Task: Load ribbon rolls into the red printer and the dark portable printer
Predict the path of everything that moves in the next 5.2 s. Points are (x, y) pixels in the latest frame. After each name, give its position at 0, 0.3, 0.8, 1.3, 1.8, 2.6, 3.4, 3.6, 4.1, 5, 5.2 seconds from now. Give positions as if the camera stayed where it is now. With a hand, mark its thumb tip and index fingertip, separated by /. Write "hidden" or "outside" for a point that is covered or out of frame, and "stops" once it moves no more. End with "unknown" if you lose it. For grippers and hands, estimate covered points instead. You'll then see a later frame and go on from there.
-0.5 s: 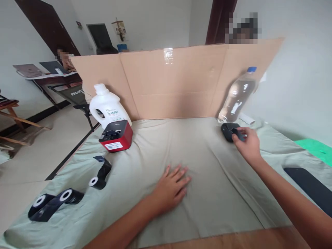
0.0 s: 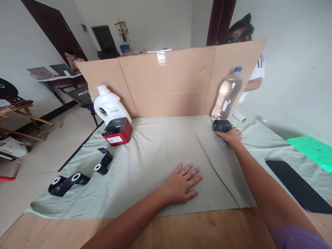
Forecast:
dark portable printer: (222, 127) (198, 130) (171, 148) (170, 150) (172, 147) stops
left hand: (199, 194)/(203, 177) (199, 195)/(203, 178) (194, 192)/(198, 178) (166, 145)/(168, 145) (167, 143)/(168, 138) (169, 143)/(168, 140) (168, 143)/(168, 141) (168, 143)/(168, 142) (168, 144)/(168, 141) (169, 143)/(166, 143) (168, 141)/(168, 137)
right hand: (215, 133)/(232, 129) (193, 136)/(207, 132) (166, 152)/(182, 145) (171, 156)/(182, 143) (169, 156)/(183, 137) stops

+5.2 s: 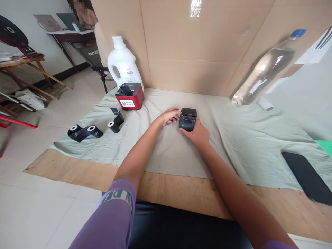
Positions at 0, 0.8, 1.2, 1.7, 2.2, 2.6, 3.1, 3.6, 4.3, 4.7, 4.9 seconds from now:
thin black ribbon roll: hidden hidden hidden (192, 112) (192, 109) (151, 101) (134, 119) (130, 123) stops
black ribbon roll with white core: (113, 126) (113, 126) (113, 126) (113, 126) (113, 126) (113, 126) (113, 126) (113, 123) (161, 86) (189, 105) (190, 108)
left hand: (182, 114)/(181, 111) (187, 107)/(184, 108) (190, 98)/(186, 103) (189, 117)/(191, 114) (190, 114)/(193, 110) (154, 101)/(147, 97) (137, 122)/(130, 116) (118, 128)/(114, 125) (163, 89)/(156, 80) (192, 105)/(187, 104) (191, 108)/(187, 107)
right hand: (181, 128)/(198, 115) (182, 128)/(198, 115) (182, 128)/(197, 115) (181, 128)/(197, 115) (182, 128)/(197, 115) (182, 128)/(197, 115) (182, 127)/(197, 114) (181, 127)/(195, 113) (182, 128)/(196, 114) (201, 117)/(202, 112) (198, 109)/(196, 106)

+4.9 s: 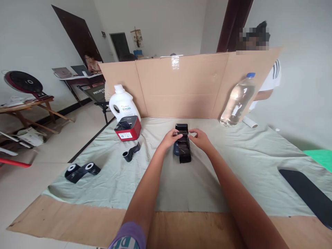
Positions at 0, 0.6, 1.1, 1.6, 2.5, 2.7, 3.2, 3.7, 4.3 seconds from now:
left hand: (184, 135)/(180, 135) (177, 137)/(180, 136) (176, 157)/(185, 148) (184, 157)/(175, 142) (179, 164)/(184, 163) stops
right hand: (190, 136)/(188, 132) (186, 138)/(181, 137) (185, 133)/(184, 125) (186, 133)/(183, 124) (186, 134)/(184, 134) (187, 139)/(184, 140) (181, 139)/(180, 135) stops

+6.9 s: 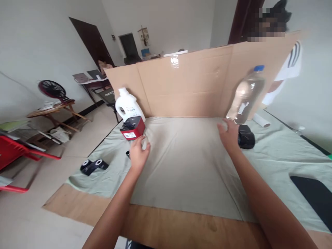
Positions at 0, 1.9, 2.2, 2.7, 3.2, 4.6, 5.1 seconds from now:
red printer with black lid: (133, 129) (136, 130) (161, 136) (175, 141) (174, 141) (178, 147) (177, 147)
left hand: (150, 144)/(147, 137) (126, 130)/(130, 132) (148, 139)/(151, 132) (162, 146)/(163, 137) (161, 148)/(164, 141) (173, 162)/(165, 144) (172, 162)/(165, 146)
right hand: (219, 125)/(220, 121) (131, 136)/(144, 121) (157, 144)/(169, 129) (173, 152)/(186, 136) (172, 152)/(184, 136) (177, 160)/(189, 141) (181, 161)/(191, 143)

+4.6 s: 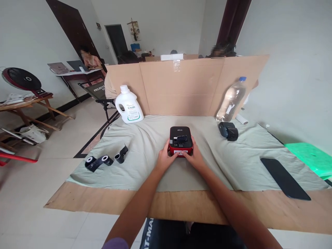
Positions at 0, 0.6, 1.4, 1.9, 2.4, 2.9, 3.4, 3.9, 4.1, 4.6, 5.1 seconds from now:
black ribbon roll with white core: hidden hidden hidden hidden hidden hidden hidden (178, 144) (178, 144) (176, 137) (134, 125)
left hand: (178, 153)/(170, 139) (177, 154)/(170, 140) (176, 153)/(171, 143) (173, 147)/(171, 146) (171, 144)/(169, 148) (171, 143)/(169, 149) (170, 144)/(172, 143) (171, 143)/(173, 141) (171, 143)/(173, 140) (171, 144)/(173, 140) (174, 144)/(173, 141)
right hand: (182, 151)/(191, 136) (184, 152)/(193, 137) (184, 154)/(189, 139) (184, 153)/(189, 139) (184, 153)/(189, 139) (184, 153)/(189, 138) (184, 153)/(192, 136) (194, 139)/(190, 137) (183, 134)/(179, 135) (180, 138)/(179, 138) (132, 127)/(132, 123)

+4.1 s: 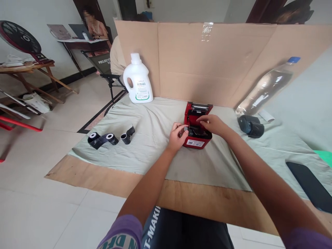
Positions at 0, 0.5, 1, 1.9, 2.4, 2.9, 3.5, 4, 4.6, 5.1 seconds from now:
thin black ribbon roll: (126, 138) (126, 138) (126, 138) (126, 138) (125, 127) (182, 119) (193, 127) hidden hidden hidden
black ribbon roll with white core: (196, 131) (193, 124) (145, 103) (130, 117) (138, 117) stops
right hand: (202, 122)/(196, 123) (196, 126)/(195, 126) (143, 105)/(144, 101) (126, 119)/(123, 114) (120, 131)/(122, 128) (182, 116)/(183, 116) (196, 123)/(197, 122) (205, 116)/(205, 115) (208, 126)/(208, 118) (208, 127)/(205, 120)

